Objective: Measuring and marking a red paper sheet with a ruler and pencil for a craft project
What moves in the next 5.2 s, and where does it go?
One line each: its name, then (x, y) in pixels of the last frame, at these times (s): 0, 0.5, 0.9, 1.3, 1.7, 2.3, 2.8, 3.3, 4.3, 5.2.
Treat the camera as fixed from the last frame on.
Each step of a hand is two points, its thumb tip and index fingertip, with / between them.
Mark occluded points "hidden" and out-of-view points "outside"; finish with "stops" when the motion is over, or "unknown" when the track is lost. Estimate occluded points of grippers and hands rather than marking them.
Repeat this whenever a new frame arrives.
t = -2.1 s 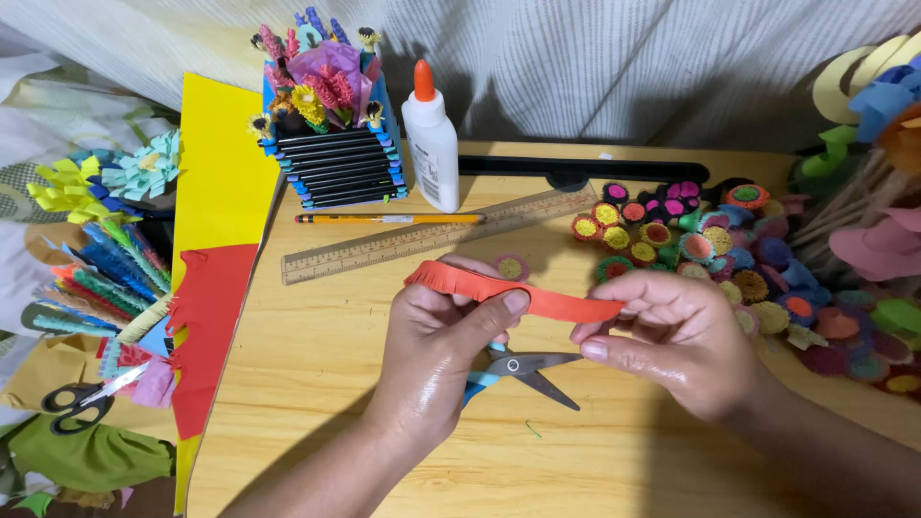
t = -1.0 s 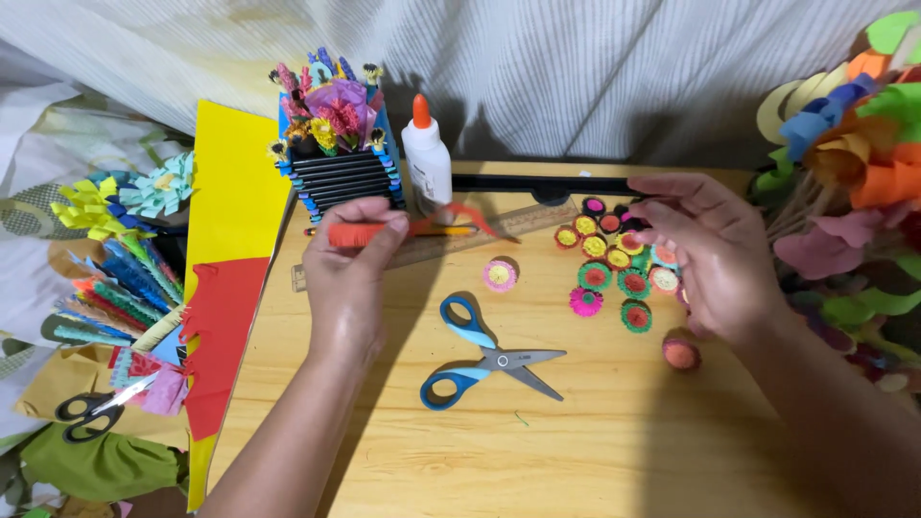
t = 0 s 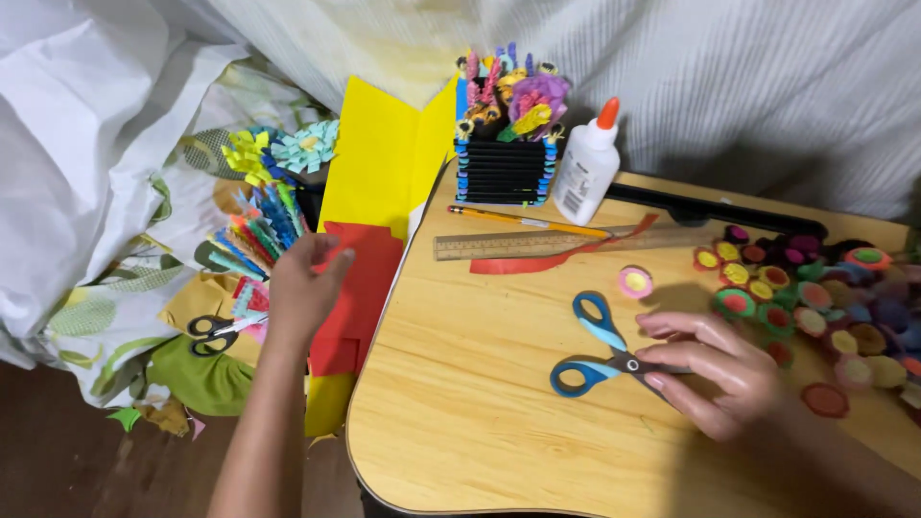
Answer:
red paper sheet: (357, 292) (345, 291) (311, 224) (404, 176) (613, 285) (669, 377) (712, 359) (815, 291) (632, 430) (628, 427)
left hand: (347, 251)/(340, 249) (313, 303)/(300, 285) (252, 241)/(257, 231) (303, 208)/(292, 192) (525, 277)/(522, 268) (497, 286)/(498, 276) (541, 321)/(541, 308) (606, 374)/(639, 325) (536, 283)/(542, 268) (644, 251)/(613, 247)
right hand: (651, 377)/(639, 358) (657, 373)/(647, 359) (665, 380)/(653, 360) (671, 379)/(657, 343) (689, 353)/(650, 316) (704, 324)/(705, 287) (762, 308)/(801, 213) (895, 249)/(915, 185) (652, 416)/(626, 356) (643, 401)/(625, 357)

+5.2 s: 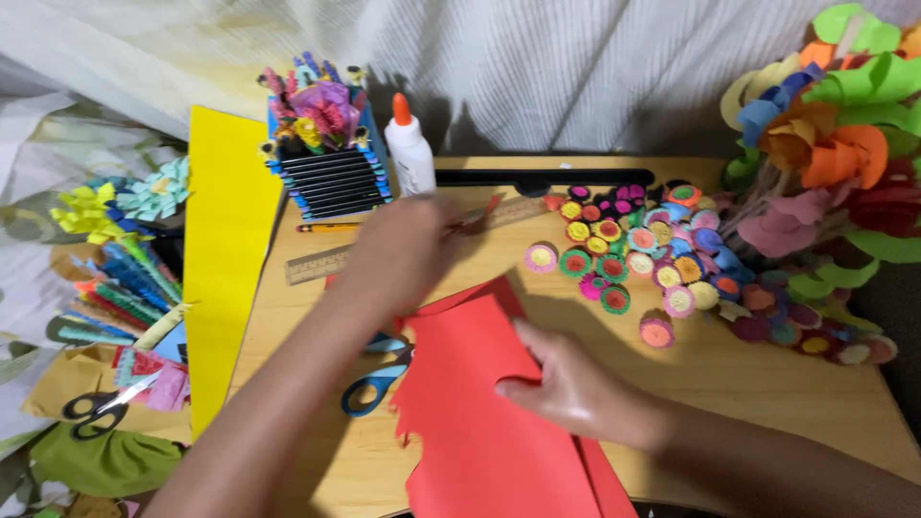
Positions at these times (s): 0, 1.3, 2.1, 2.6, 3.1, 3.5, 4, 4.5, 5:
red paper sheet: (486, 410) (503, 388) (504, 400) (474, 391) stops
transparent ruler: (463, 226) (428, 235) (389, 234) (444, 332) (474, 368) stops
yellow pencil: (338, 226) (338, 226) (338, 226) (338, 226) (338, 226) (338, 226) (338, 226) (385, 226) (384, 206)
blue-handled scissors: (391, 363) (391, 363) (391, 363) (391, 363) (382, 354) (357, 347) stops
left hand: (472, 238)/(448, 239) (334, 282)/(339, 260) (243, 246)/(256, 240) (345, 421)/(381, 375) (362, 383)/(361, 345) (405, 270)/(398, 262) (402, 264)/(400, 251) (387, 247)/(367, 228) (373, 226)/(366, 206)
right hand: (498, 381)/(479, 343) (558, 326)/(529, 301) (550, 394)/(504, 336) (522, 403)/(495, 327) (534, 397)/(502, 328) (536, 395)/(508, 327) (536, 396)/(508, 328) (537, 401)/(507, 331) (527, 399)/(498, 324)

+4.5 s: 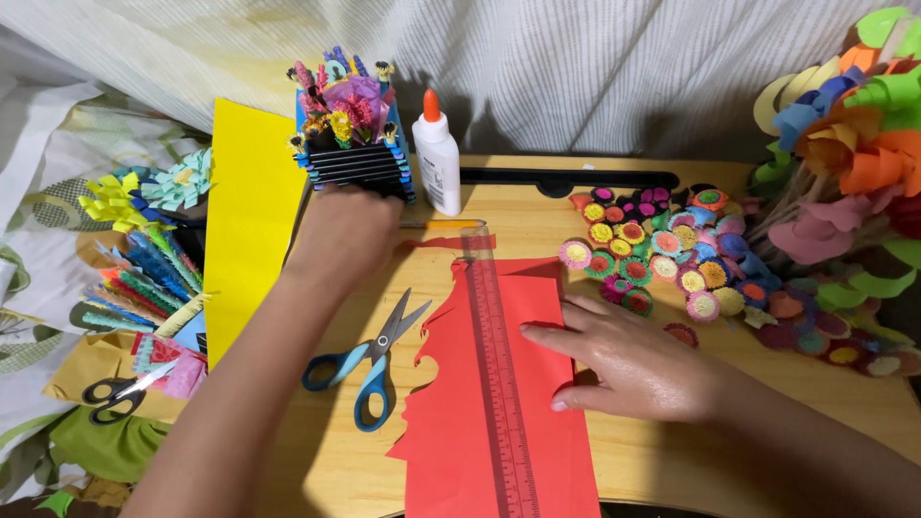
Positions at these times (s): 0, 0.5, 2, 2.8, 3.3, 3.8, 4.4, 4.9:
red paper sheet: (498, 391) (491, 390) (477, 383) (499, 375) (499, 374) (498, 370) (496, 372) (486, 372)
yellow pencil: (410, 223) (412, 203) (350, 255) (444, 387) (455, 386) (452, 375) (481, 377) (494, 389)
left hand: (406, 244)/(386, 225) (394, 223)/(388, 203) (354, 270)/(354, 263) (453, 406)/(448, 383) (460, 406)/(451, 380) (457, 410)/(446, 382) (487, 446)/(472, 398) (489, 484)/(504, 430)
right hand: (554, 403)/(525, 331) (545, 400)/(516, 325) (546, 394)/(519, 319) (534, 377)/(544, 319) (512, 416)/(525, 326) (567, 502)/(596, 479) (579, 497)/(588, 480) (580, 501)/(570, 480)

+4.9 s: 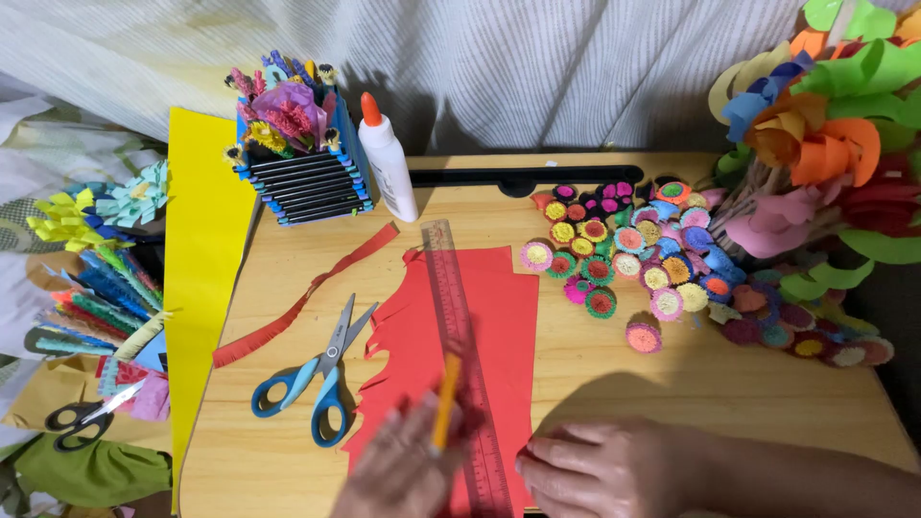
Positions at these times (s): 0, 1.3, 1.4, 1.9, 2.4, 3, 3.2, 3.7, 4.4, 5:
yellow pencil: (446, 406) (419, 432) (423, 422) (429, 406) stops
left hand: (460, 496)/(474, 440) (431, 487)/(442, 483) (444, 476)/(442, 474) (479, 480)/(446, 453) (477, 483)/(443, 453) (457, 466)/(443, 452) (479, 481)/(442, 451) stops
right hand: (548, 513)/(539, 490) (550, 465)/(522, 412) (539, 379)/(514, 345) (560, 302)/(525, 281) (617, 288)/(589, 261) (653, 238)/(605, 235) (658, 247)/(613, 252) (632, 244)/(593, 240) (609, 229)/(603, 234) (623, 227)/(600, 233)

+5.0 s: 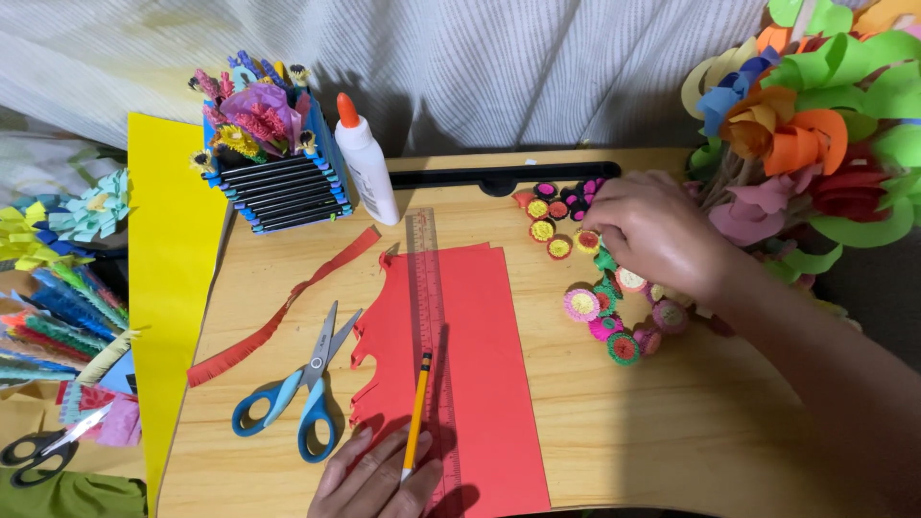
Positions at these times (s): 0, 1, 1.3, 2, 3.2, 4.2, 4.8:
red paper sheet: (448, 377) (448, 377) (448, 377) (448, 377) (446, 376) (436, 354) (439, 350)
transparent ruler: (432, 357) (432, 357) (432, 357) (432, 357) (481, 361) (471, 344) (491, 345)
yellow pencil: (417, 416) (416, 416) (416, 416) (412, 412) (452, 433) (424, 340) (432, 320)
left hand: (476, 494)/(437, 465) (472, 491)/(437, 468) (469, 489)/(437, 465) (461, 498)/(438, 460) (496, 500)/(476, 436) (450, 363)/(448, 310) (455, 354)/(458, 298)
right hand: (605, 225)/(582, 231) (558, 200)/(535, 205) (549, 210)/(531, 215) (563, 253)/(540, 244) (539, 429)/(520, 396) (498, 421)/(470, 373) (509, 431)/(496, 375)

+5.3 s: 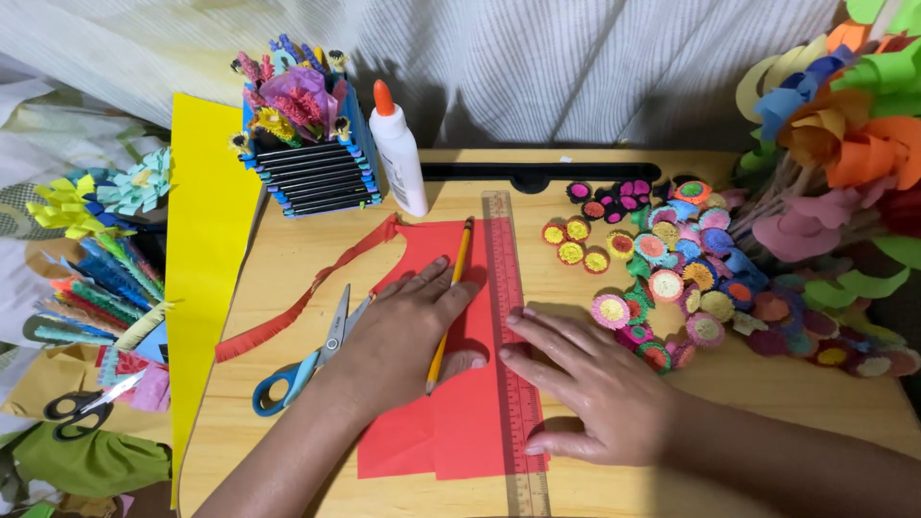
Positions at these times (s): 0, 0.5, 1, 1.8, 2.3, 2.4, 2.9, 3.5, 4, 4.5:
left hand: (486, 359)/(477, 282) (485, 358)/(477, 280) (464, 337)/(469, 283) (470, 369)/(465, 284) (471, 368)/(467, 282) (472, 367)/(465, 281) (481, 362)/(468, 274) (473, 367)/(463, 280) stops
right hand: (524, 451)/(505, 355) (520, 451)/(504, 355) (534, 444)/(499, 363) (511, 450)/(495, 362) (514, 447)/(498, 362) (531, 410)/(525, 370) (563, 410)/(543, 389) (543, 444)/(530, 391) (517, 445)/(503, 346) (538, 398)/(533, 371)

